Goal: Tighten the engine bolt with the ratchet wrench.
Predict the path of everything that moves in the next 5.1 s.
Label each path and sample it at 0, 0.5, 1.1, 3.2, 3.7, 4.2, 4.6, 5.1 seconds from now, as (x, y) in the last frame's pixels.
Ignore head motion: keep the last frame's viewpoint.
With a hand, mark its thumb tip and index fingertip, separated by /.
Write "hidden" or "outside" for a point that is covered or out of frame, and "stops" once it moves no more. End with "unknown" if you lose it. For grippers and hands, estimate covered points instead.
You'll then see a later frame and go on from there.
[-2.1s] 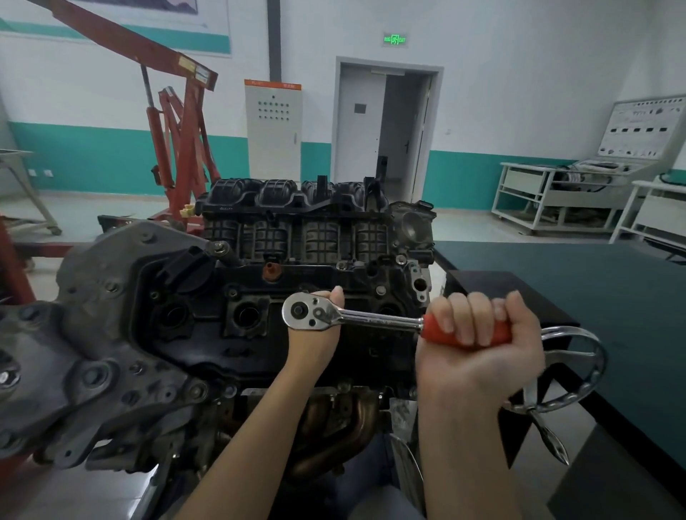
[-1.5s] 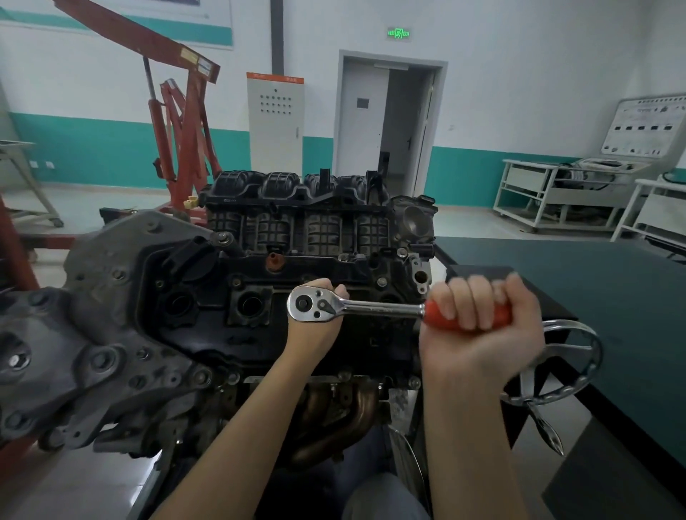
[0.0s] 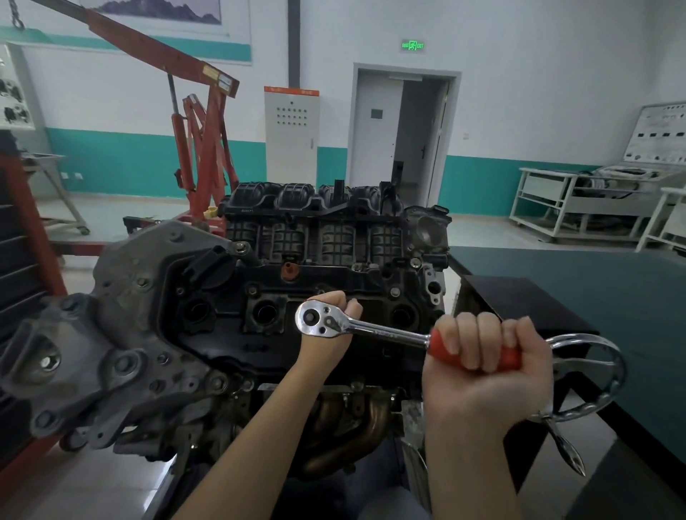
ratchet wrench with red handle: (407, 338) (399, 284) (387, 261) (395, 270) (406, 317) (411, 319) (392, 271) (405, 307)
left hand: (352, 307)/(333, 320) (357, 300)/(348, 309) (353, 303)/(353, 324) (356, 293)/(349, 301) (350, 297)/(341, 318) (358, 304)/(342, 322) (350, 300)/(348, 318) (348, 303)/(351, 314)
right hand: (510, 313)/(507, 351) (465, 207)/(479, 235) (432, 172)/(449, 192) (448, 187)/(473, 211) (499, 275)/(511, 314) (501, 275)/(514, 312) (450, 190)/(470, 212) (500, 260)/(513, 293)

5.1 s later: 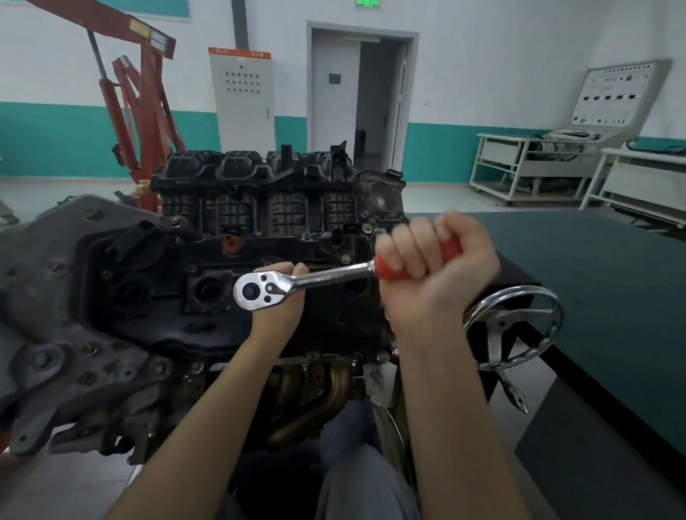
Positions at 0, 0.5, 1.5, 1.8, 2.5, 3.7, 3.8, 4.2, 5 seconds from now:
ratchet wrench with red handle: (349, 272) (353, 285) (347, 244) (357, 259) (358, 261) (321, 213) (335, 227) (350, 251) (340, 227)
left hand: (297, 273)/(300, 284) (300, 270)/(285, 289) unknown
right hand: (436, 214)/(447, 246) (440, 235)/(450, 269) (372, 175)/(386, 218) (383, 194)/(392, 237) (382, 199)/(393, 236) (317, 147)/(341, 174) (336, 158)/(357, 188) (367, 190)/(383, 227) (344, 160)/(367, 190)

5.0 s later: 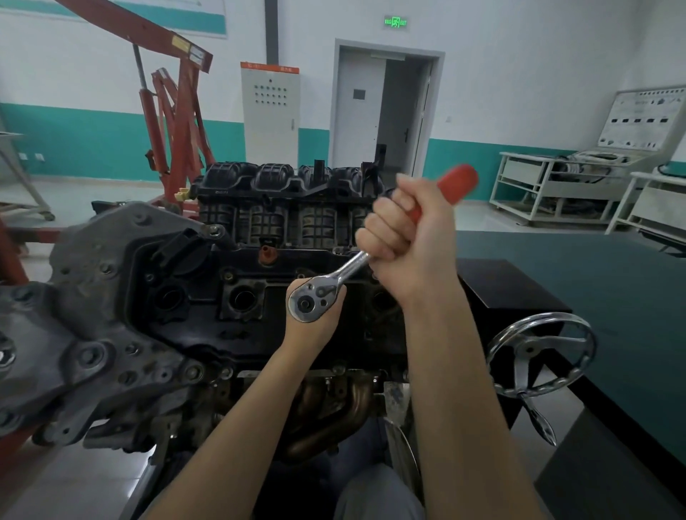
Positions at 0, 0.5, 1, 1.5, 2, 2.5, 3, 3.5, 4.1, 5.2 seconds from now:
ratchet wrench with red handle: (379, 246) (405, 310) (401, 282) (375, 238) (406, 286) (409, 302) (358, 225) (399, 287) (406, 298) (382, 247)
left hand: (342, 281)/(327, 296) (338, 285)/(326, 304) (347, 290)/(327, 305) (340, 285)/(335, 304) (337, 289)/(328, 306) (340, 290)/(326, 306) (334, 285)/(324, 300) (333, 285)/(322, 304) (343, 289)/(325, 303) (337, 281)/(331, 310)
right hand: (390, 182)/(415, 213) (447, 267)/(447, 305) (429, 225)/(439, 261) (378, 174)/(402, 203) (437, 236)/(446, 273) (445, 252)/(451, 291) (353, 163)/(382, 188) (431, 237)/(439, 275) (444, 248)/(449, 286) (390, 183)/(411, 213)

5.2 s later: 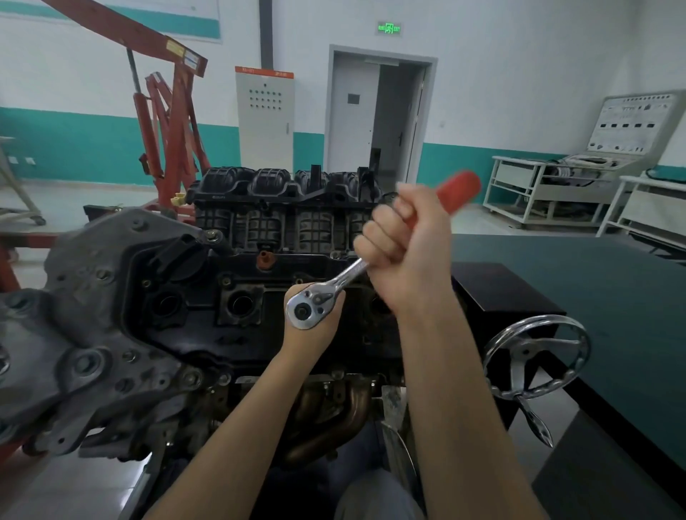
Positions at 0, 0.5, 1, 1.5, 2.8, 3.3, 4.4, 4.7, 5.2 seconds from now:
ratchet wrench with red handle: (381, 252) (406, 320) (342, 223) (402, 299) (390, 271) (371, 244) (401, 290) (398, 282) (405, 301)
left hand: (336, 285)/(330, 314) (332, 298)/(322, 306) (337, 291)/(334, 313) (334, 291)/(320, 309) (333, 294)/(321, 304) (337, 288)/(332, 296) (340, 293)/(325, 308) (331, 292)/(326, 313) (332, 295)/(321, 307)
right hand: (388, 189)/(409, 219) (444, 277)/(446, 313) (324, 162)/(355, 184) (433, 251)/(442, 288) (410, 207)/(427, 242) (371, 181)/(396, 207) (428, 233)/(439, 268) (421, 229)/(433, 263) (439, 250)/(443, 284)

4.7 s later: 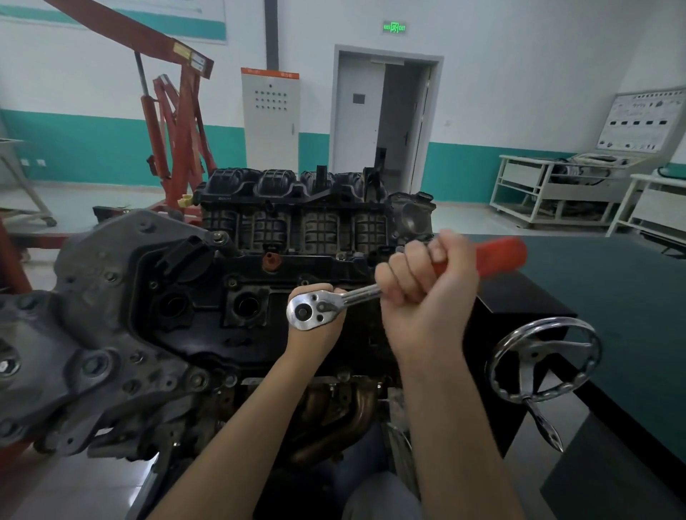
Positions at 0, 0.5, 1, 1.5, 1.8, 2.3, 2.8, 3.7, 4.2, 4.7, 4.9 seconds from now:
ratchet wrench with red handle: (405, 284) (412, 303) (368, 237) (409, 314) (367, 234) (409, 299) (394, 248) (517, 273) (467, 239) (496, 282) (462, 231)
left hand: (337, 294)/(332, 315) (338, 297)/(327, 309) (337, 292)/(326, 309) (344, 285)/(327, 314) (342, 287)/(330, 310) (336, 292)/(332, 315) (351, 287)/(350, 284) (431, 278)/(432, 299) (417, 288)/(419, 313) (406, 286)/(413, 304) (417, 290)/(423, 317)
right hand: (429, 231)/(441, 266) (446, 252)/(451, 286) (365, 176)/(391, 202) (445, 272)/(452, 310) (366, 173)/(391, 198) (437, 250)/(446, 286) (405, 176)/(432, 208) (567, 222)/(584, 258) (480, 175)/(516, 203) (539, 232)/(558, 269) (470, 167)/(504, 194)

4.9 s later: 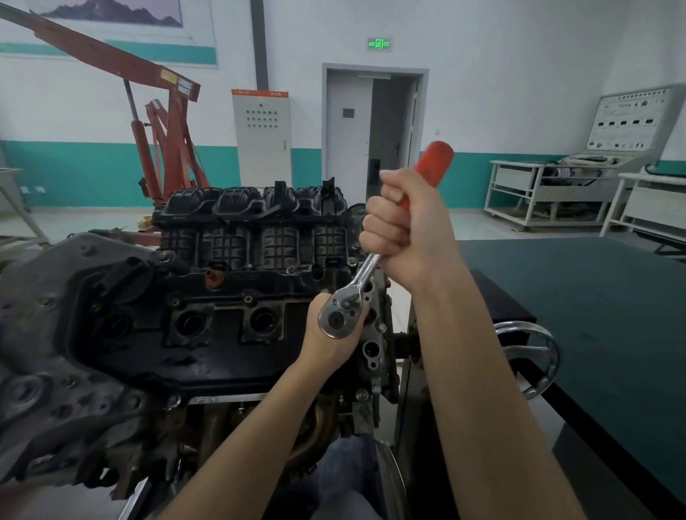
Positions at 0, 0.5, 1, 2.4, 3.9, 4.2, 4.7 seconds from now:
ratchet wrench with red handle: (385, 240) (421, 280) (427, 289) (423, 294) (429, 317) (383, 239) (425, 300)
left hand: (359, 301)/(357, 328) (351, 297)/(350, 318) (355, 298)/(350, 313) (348, 297)/(346, 311) (351, 303)/(348, 314) (360, 301)/(354, 331) (348, 298)/(341, 315)
right hand: (379, 178)/(404, 203) (442, 231)/(454, 266) (449, 241)/(460, 277) (445, 252)/(454, 287) (461, 277)/(461, 313) (372, 183)/(397, 207) (448, 257)/(453, 295)

